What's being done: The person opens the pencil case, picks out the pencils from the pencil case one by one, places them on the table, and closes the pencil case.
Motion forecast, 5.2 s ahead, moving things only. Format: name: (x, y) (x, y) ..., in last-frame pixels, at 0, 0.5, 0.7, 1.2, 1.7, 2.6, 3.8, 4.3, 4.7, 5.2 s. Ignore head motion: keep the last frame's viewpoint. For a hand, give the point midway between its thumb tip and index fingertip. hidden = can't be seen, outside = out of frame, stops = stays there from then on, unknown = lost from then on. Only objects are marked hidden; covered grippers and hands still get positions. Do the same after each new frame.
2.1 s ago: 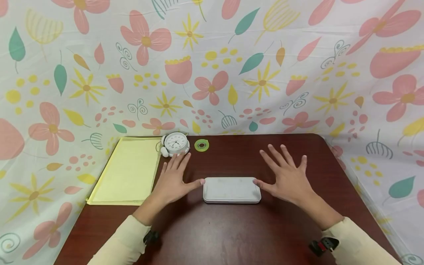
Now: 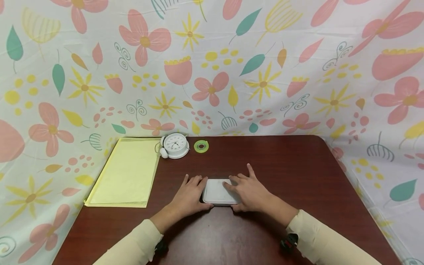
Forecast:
white hinged pencil case: (231, 191) (231, 192) (231, 191) (231, 191) (231, 191) (231, 185) stops
right hand: (234, 196) (234, 197) (234, 196) (234, 194) (235, 189) (243, 171) (246, 184) (246, 185) (245, 186) (234, 189)

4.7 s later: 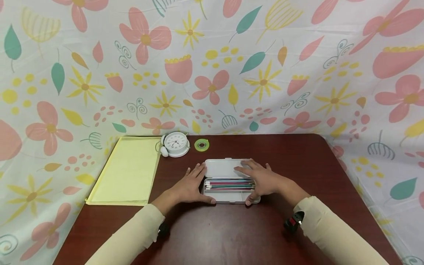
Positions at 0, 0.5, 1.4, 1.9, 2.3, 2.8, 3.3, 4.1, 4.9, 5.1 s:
pink pencil: (229, 184) (229, 184) (228, 183) (229, 183) (232, 180) (248, 173) (277, 168) (284, 170) stops
right hand: (246, 184) (234, 187) (234, 188) (235, 187) (237, 182) (253, 176) (282, 170) (290, 170) (289, 170) (285, 168)

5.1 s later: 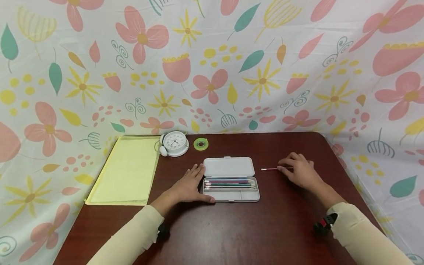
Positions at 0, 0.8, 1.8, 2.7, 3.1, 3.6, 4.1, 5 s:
dark green pencil: (229, 185) (229, 185) (228, 186) (229, 184) (229, 184) (229, 183) (232, 181) (252, 173)
right hand: (285, 167) (250, 187) (249, 188) (244, 184) (234, 185) (228, 185) (231, 183) (254, 175)

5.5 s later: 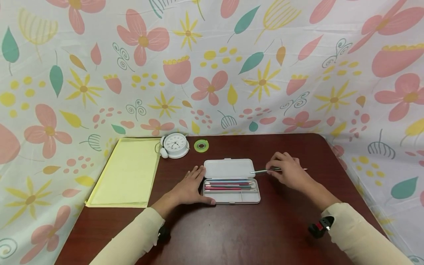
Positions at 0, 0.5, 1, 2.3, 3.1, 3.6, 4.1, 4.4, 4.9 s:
dark green pencil: (273, 170) (285, 171) stops
right hand: (274, 172) (286, 173) (287, 172) (280, 170) (253, 183) (249, 188) stops

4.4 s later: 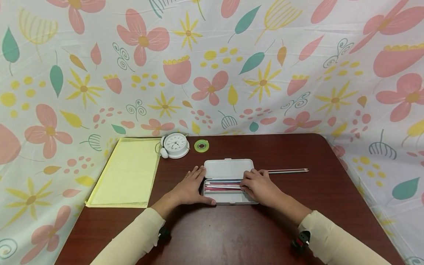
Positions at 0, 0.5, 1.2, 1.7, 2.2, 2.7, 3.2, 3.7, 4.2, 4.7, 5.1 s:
teal pencil: (229, 185) (229, 184) (229, 184) (229, 182) (229, 182) (230, 181) (237, 176) (248, 172) (263, 169) (276, 169) (284, 172)
right hand: (248, 189) (246, 187) (240, 186) (236, 183) (229, 183) (229, 183) (236, 180) (247, 176) (261, 172) (276, 170) (284, 173)

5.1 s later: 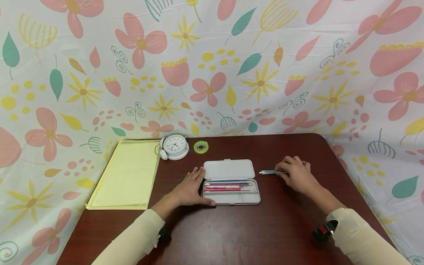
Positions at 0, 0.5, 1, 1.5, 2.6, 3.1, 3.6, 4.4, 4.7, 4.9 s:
right hand: (283, 173) (286, 174) (286, 175) (283, 172) (271, 170) (254, 176) (247, 193) (250, 192) (250, 191) (247, 190)

